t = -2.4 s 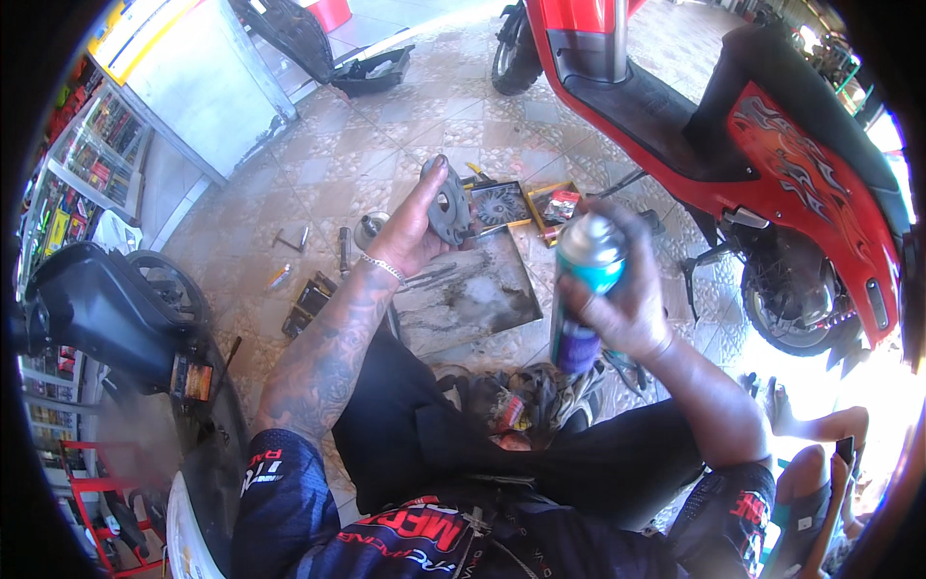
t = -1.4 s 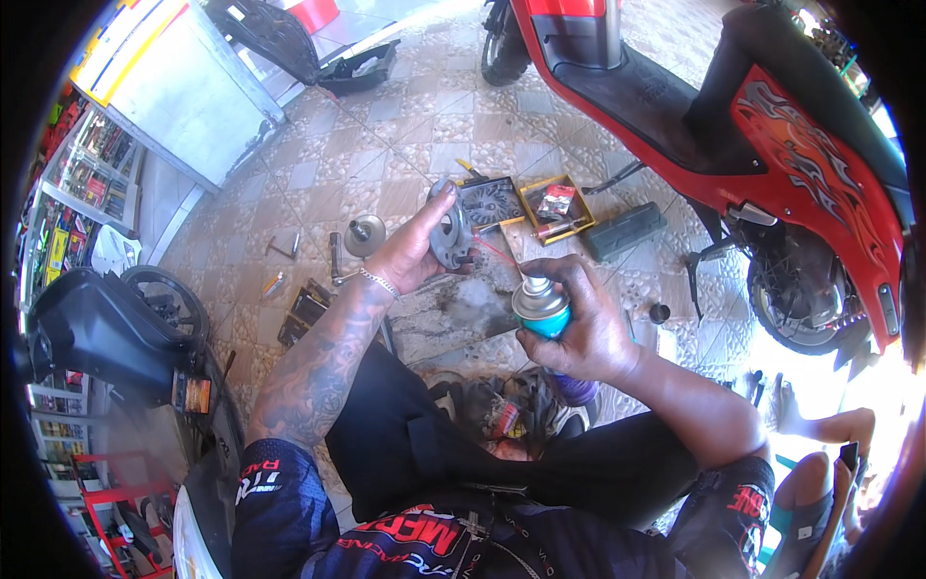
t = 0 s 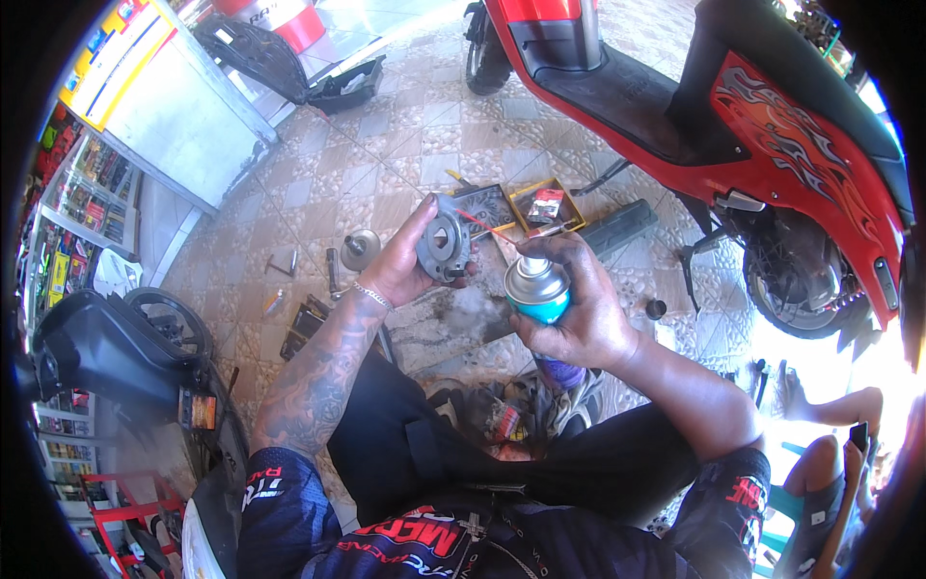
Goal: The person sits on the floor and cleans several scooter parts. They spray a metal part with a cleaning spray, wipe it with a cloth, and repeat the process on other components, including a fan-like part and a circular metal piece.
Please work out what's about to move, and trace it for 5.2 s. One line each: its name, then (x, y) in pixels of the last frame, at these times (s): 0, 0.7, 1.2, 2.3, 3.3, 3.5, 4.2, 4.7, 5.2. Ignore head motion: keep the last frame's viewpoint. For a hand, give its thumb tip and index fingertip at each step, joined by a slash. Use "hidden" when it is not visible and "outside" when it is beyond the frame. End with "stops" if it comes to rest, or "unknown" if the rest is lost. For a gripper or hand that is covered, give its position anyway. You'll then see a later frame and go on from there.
teal and purple spray can: (548, 321) (549, 326) (555, 344) (573, 339) (565, 348) (559, 350) (555, 343) (559, 327) (561, 319)
right hand: (517, 322)/(531, 246) (527, 334)/(524, 265) (529, 359)/(520, 293) (545, 345)/(536, 281) (542, 364)/(517, 301) (537, 367)/(510, 302) (536, 360)/(516, 294) (535, 342)/(526, 267) (537, 330)/(533, 256)

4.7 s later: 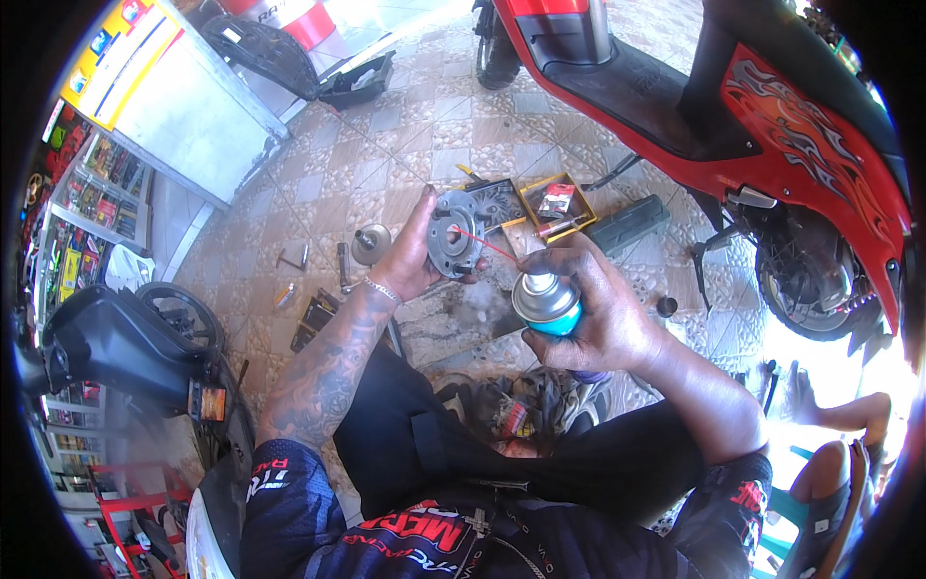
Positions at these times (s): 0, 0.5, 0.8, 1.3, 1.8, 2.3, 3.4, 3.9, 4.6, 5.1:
right hand: (537, 337)/(527, 261) (540, 325)/(534, 250) (540, 321)/(538, 243) (542, 314)/(543, 235) (544, 321)/(542, 249) (542, 329)/(537, 262) (540, 322)/(534, 247) (541, 327)/(535, 256) (544, 344)/(528, 278) (545, 343)/(532, 276)

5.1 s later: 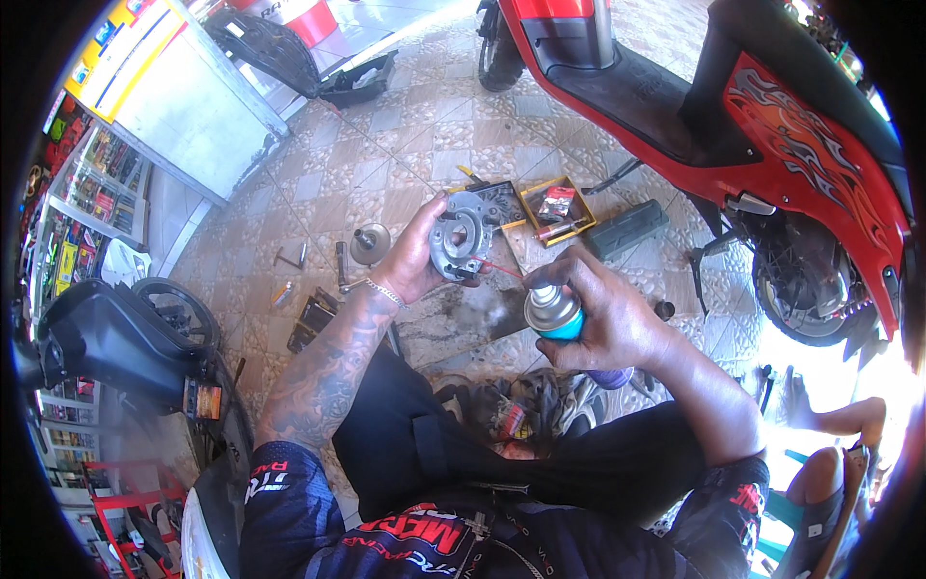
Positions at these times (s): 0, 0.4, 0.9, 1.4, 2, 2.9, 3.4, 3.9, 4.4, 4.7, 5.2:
teal and purple spray can: (574, 333) (608, 299) (614, 299) (610, 305) (602, 318) (615, 301) (659, 239) (556, 349) (559, 362) (564, 355) (565, 343)
round metal clutch plate: (459, 242) (459, 241) (460, 243) (460, 242) (478, 206) (464, 241) (466, 249) (460, 248) (465, 250) stops
left hand: (438, 193)/(482, 211) (437, 192)/(481, 213) (444, 197)/(483, 218) (442, 199)/(481, 218) (441, 205)/(461, 215) (459, 229)/(469, 234) (465, 236)/(473, 243) (454, 229)/(465, 236) stops
right hand: (549, 345)/(537, 278) (585, 295)/(587, 224) (614, 305)/(637, 260) (544, 275)/(560, 226) (507, 192)/(502, 188) (610, 307)/(639, 275) (675, 244)/(736, 208) (529, 304)/(547, 231) (528, 328)/(546, 259) (530, 324)/(548, 256) (528, 320)/(539, 247)

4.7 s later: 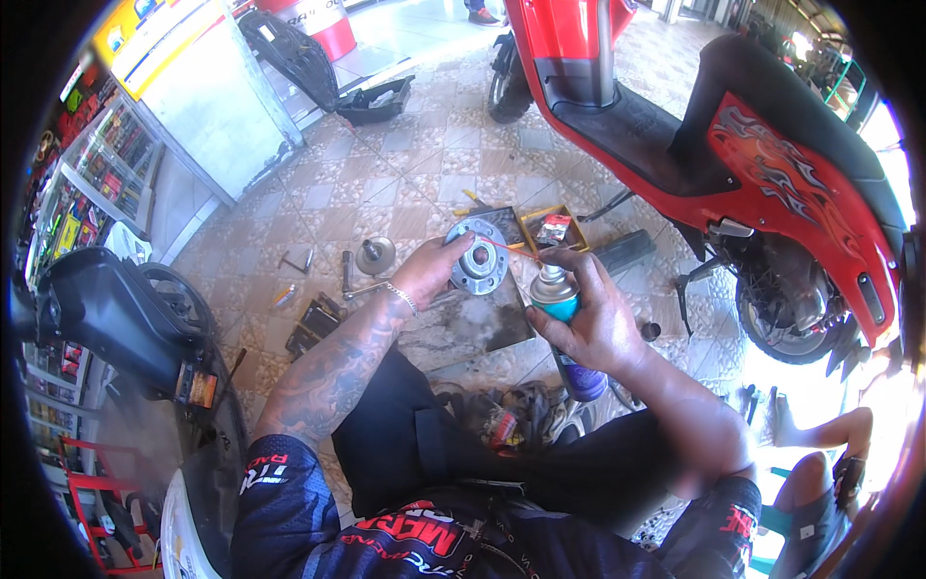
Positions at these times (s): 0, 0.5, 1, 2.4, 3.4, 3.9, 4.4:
teal and purple spray can: (567, 330) (567, 321) (564, 327) (579, 319) (572, 320) (575, 324) (592, 324)
right hand: (535, 313)/(553, 255) (533, 311)/(545, 248) (528, 321)/(540, 261) (547, 303)/(557, 250) (535, 316)/(546, 257) (538, 325)/(544, 268) (555, 318)/(558, 265)

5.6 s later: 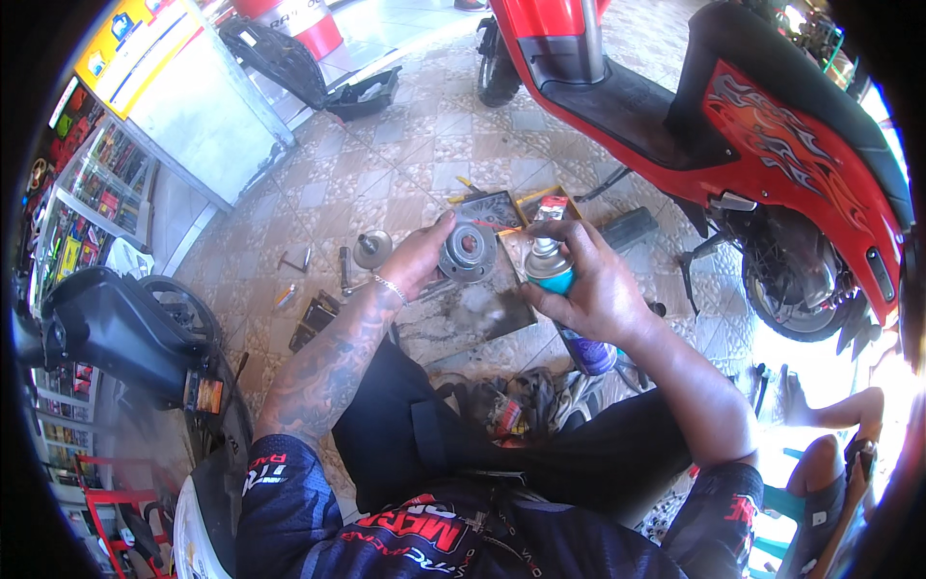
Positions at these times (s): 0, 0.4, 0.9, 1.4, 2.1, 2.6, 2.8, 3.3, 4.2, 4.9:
teal and purple spray can: (569, 304) (582, 298) (579, 294) (583, 301) stops
round metal clutch plate: (467, 248) (466, 242) (467, 242) (466, 243) (462, 244) (467, 246) (462, 225) (407, 198) (464, 226) (469, 236)
dirty gray cloth: (548, 395) (548, 395) (548, 395) (548, 395) (548, 395) (548, 395) (548, 395) (548, 395) (547, 371) (528, 354)
left hand: (448, 216)/(476, 229) (448, 210)/(471, 226) (449, 210)/(472, 228) (450, 208)/(474, 226) (449, 212)/(465, 232) (456, 216)/(470, 234) (438, 202)/(457, 210) (376, 170)/(413, 176) (449, 195)/(473, 201) (457, 203)/(482, 207)
right hand: (532, 291)/(538, 228) (545, 279)/(555, 218) (543, 281)/(553, 221) (549, 299)/(549, 236) (585, 313)/(603, 268) (507, 248)/(507, 249) (487, 219)/(487, 221) (410, 207)/(418, 198) (559, 331)/(561, 334) (555, 336)/(568, 325)

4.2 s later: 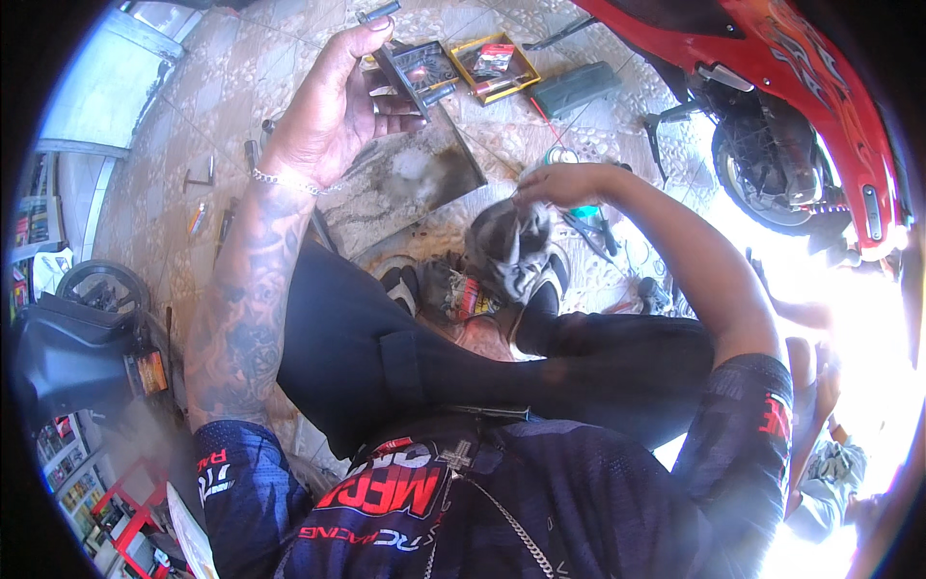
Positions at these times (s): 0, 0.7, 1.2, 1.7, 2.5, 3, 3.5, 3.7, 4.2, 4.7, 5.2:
round metal clutch plate: (394, 69) (404, 80) (409, 78) (414, 72) (399, 93) (436, 116) (462, 117) (471, 131) (451, 124) (456, 159) (476, 165)
dirty gray cloth: (509, 246) (479, 225) (476, 222) (472, 224) (489, 230) (439, 240) (468, 242) (487, 254) (565, 234) (491, 234) (546, 228)
left hand: (369, 25)/(405, 39) (383, 29)/(419, 43) (394, 30)/(430, 40) (396, 26)/(428, 31) (341, 51)/(431, 30) (437, 115)/(468, 62) (472, 145)/(476, 64) (481, 155)/(484, 63) (423, 128)/(468, 33) (416, 152)/(487, 72) (424, 150)/(502, 75)
right hand: (521, 199)/(522, 201) (510, 203)/(523, 190) (491, 232)/(500, 230) (514, 198)/(521, 189) (573, 249)/(596, 182) (470, 232)/(467, 163) (497, 197)/(490, 181) (501, 218)/(496, 165) (651, 160)/(658, 103) (511, 219)/(490, 164) (573, 192)/(570, 122)

